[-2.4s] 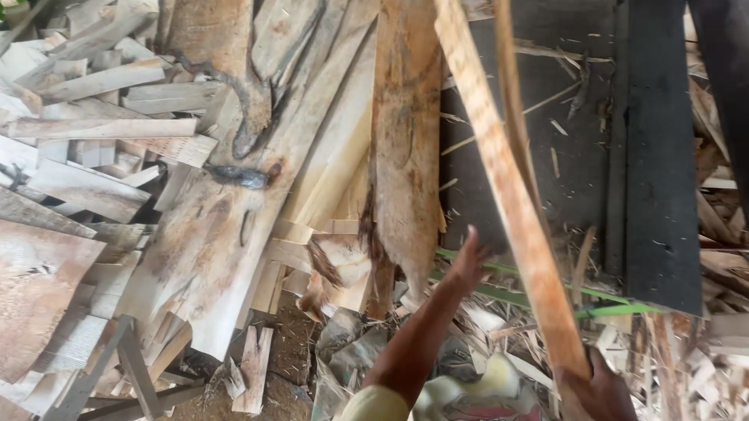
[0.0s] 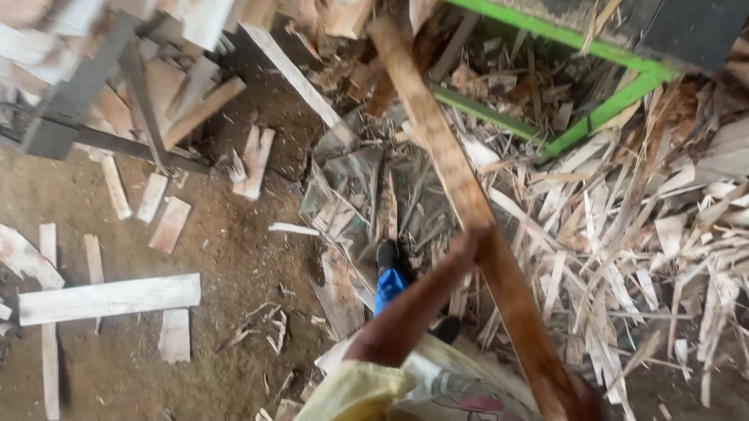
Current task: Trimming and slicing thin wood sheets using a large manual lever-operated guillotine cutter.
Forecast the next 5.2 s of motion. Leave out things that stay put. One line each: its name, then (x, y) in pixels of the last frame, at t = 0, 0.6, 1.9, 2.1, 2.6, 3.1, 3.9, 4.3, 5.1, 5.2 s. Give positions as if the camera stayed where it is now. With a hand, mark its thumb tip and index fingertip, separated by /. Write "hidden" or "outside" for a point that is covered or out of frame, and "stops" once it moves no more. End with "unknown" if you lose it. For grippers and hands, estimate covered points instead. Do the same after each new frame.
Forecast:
narrow wood strip: (470, 210) (443, 112) hidden hidden hidden hidden hidden hidden hidden hidden
wide orange-brown wood sheet with bark edge: (419, 12) (419, 12) outside outside outside (641, 102) outside (713, 63) (719, 50) (691, 57)
left hand: (485, 226)/(489, 232) (411, 151)/(397, 149) (465, 96)/(465, 102) (452, 138)/(446, 152) (490, 8)/(467, 12) (582, 109)/(581, 100) (681, 102)/(682, 80) (634, 96)/(630, 96) (591, 149)/(593, 136) (590, 137)/(591, 129)
right hand: (539, 398)/(547, 394) (449, 137)/(465, 129) (539, 36)/(507, 50) (504, 42)/(510, 37) (538, 114)/(561, 101) (634, 212)/(649, 196) (669, 182)/(711, 148) (638, 216)/(709, 196) (648, 220)/(645, 214) (654, 216)/(647, 209)

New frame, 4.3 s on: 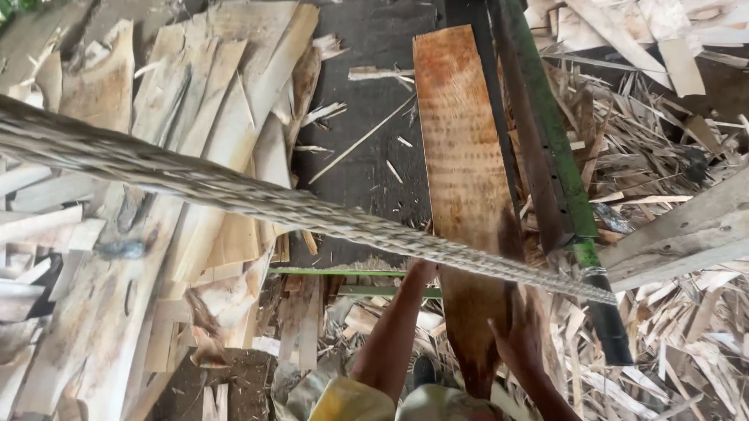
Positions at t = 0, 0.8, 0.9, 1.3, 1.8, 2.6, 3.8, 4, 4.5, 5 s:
wide orange-brown wood sheet with bark edge: (468, 199) (470, 187) (467, 189) (463, 190) (472, 190) (433, 188) (471, 188) (464, 200) (482, 213) (490, 215)
green guillotine lever blade with black handle: (552, 158) (552, 158) (552, 158) (552, 158) (521, 164) (518, 164) (550, 156) (539, 159) (516, 153) (506, 155)
left hand: (445, 233)/(448, 229) (449, 275)/(444, 265) (443, 266)/(441, 260) (436, 265)/(437, 261) (436, 265)/(431, 253) (420, 254)/(393, 237) (439, 209)/(439, 201) (437, 213)/(438, 206) (457, 243)/(449, 216) (485, 244)/(466, 214)
right hand: (489, 325)/(515, 291) (507, 317)/(505, 311) (510, 311)/(505, 306) (556, 330)/(563, 324) (572, 324)/(561, 299) (562, 310)/(559, 294) (561, 313)/(561, 294) (562, 314)/(562, 298) (542, 309)/(552, 291) (537, 308)/(550, 287)

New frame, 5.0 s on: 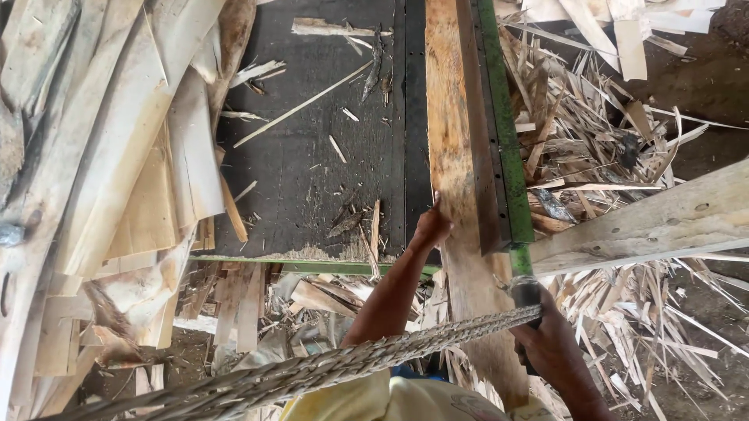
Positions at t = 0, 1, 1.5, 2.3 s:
wide orange-brown wood sheet with bark edge: (459, 193) (463, 180) (463, 175) (432, 172)
green guillotine lever blade with black handle: (503, 158) (511, 163) (517, 171) (465, 164)
left hand: (451, 225)/(433, 191) (452, 201)/(443, 171) (453, 208)/(442, 179) (428, 203)/(420, 194)
right hand: (508, 316)/(522, 290) (518, 323)/(531, 296) (522, 330)/(543, 295) (462, 310)/(479, 285)

